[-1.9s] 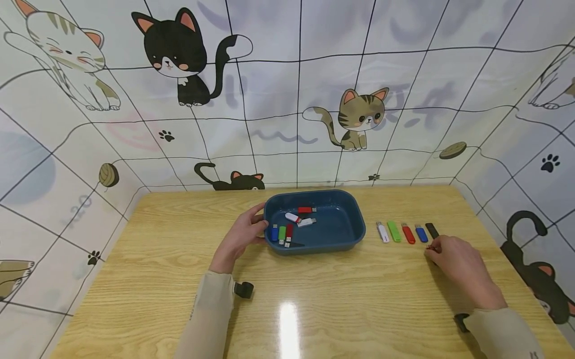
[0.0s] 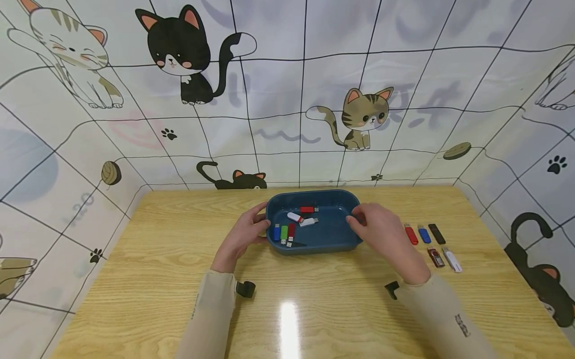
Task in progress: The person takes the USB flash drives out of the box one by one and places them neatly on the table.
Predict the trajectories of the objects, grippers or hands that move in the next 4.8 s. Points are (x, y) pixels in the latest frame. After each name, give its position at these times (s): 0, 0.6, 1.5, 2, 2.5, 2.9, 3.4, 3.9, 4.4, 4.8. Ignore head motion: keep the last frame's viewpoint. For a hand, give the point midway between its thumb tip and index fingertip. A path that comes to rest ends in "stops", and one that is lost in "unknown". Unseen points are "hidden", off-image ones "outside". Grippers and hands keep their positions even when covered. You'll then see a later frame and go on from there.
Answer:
white USB flash drive: (308, 222) (308, 222) (305, 222) (312, 223) (319, 223) (319, 223) (324, 220) (332, 216) (353, 216) (375, 222)
right hand: (355, 219) (327, 220) (311, 225) (317, 229) (323, 232) (325, 230) (331, 226) (334, 217) (357, 218) (377, 223)

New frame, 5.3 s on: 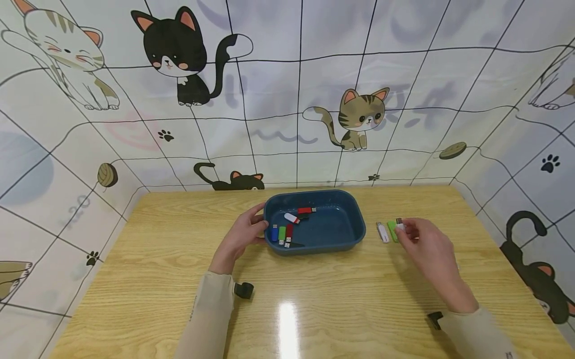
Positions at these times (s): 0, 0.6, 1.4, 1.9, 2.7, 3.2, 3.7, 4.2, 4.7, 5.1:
white USB flash drive: (400, 226) (421, 237) (417, 250) (416, 252) hidden hidden (419, 258) stops
right hand: (403, 228) (425, 241) (422, 252) (421, 258) (419, 253) (386, 230) (351, 225) (319, 226) (297, 230) (290, 236)

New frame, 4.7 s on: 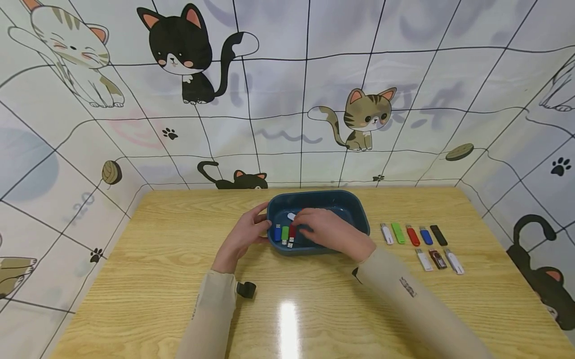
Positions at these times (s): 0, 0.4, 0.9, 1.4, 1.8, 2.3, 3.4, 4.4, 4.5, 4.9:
dark red USB flash drive: (292, 233) (291, 234) hidden hidden hidden (294, 236) (309, 225) (348, 225) (352, 225) (370, 227)
right hand: (301, 230) (294, 236) (290, 239) (298, 240) (298, 240) (298, 239) (311, 230) (348, 230) (353, 231) (371, 231)

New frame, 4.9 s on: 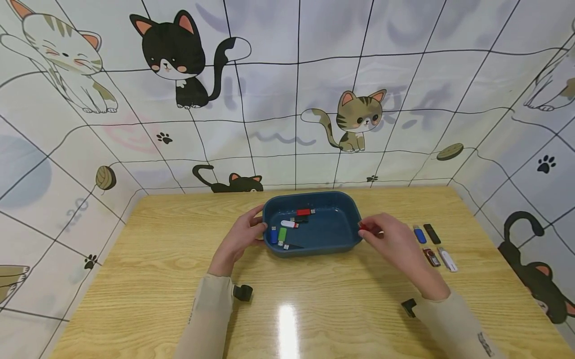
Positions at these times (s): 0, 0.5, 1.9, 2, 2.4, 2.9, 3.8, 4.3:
dark red USB flash drive: (364, 226) (383, 228) (402, 251) (402, 251) (400, 250) (399, 250) (402, 257) (402, 257)
right hand: (365, 231) (385, 230) (404, 256) (404, 256) (402, 256) (402, 256) (398, 240) (366, 226)

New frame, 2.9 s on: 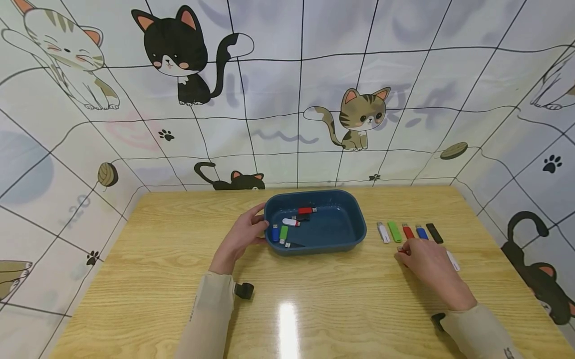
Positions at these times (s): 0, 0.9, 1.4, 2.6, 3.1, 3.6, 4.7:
right hand: (404, 256) (401, 240) (368, 226) (298, 232) (287, 239) (285, 239) (290, 241)

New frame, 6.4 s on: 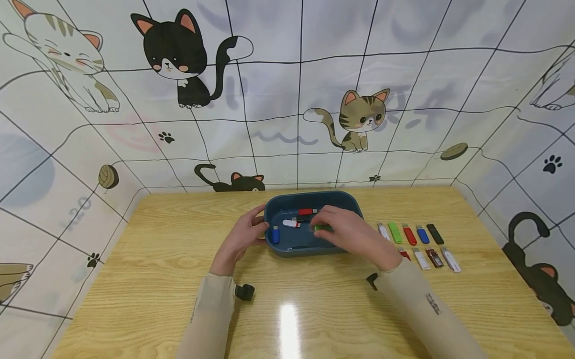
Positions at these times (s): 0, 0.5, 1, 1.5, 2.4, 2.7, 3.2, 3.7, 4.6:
green USB flash drive: (319, 227) (331, 227) (345, 225) (360, 224) (387, 224) (394, 230) (391, 246) (390, 252) (389, 252)
right hand: (318, 234) (331, 232) (346, 229) (362, 227) (389, 227) (396, 235) (394, 251) (394, 261) (395, 260)

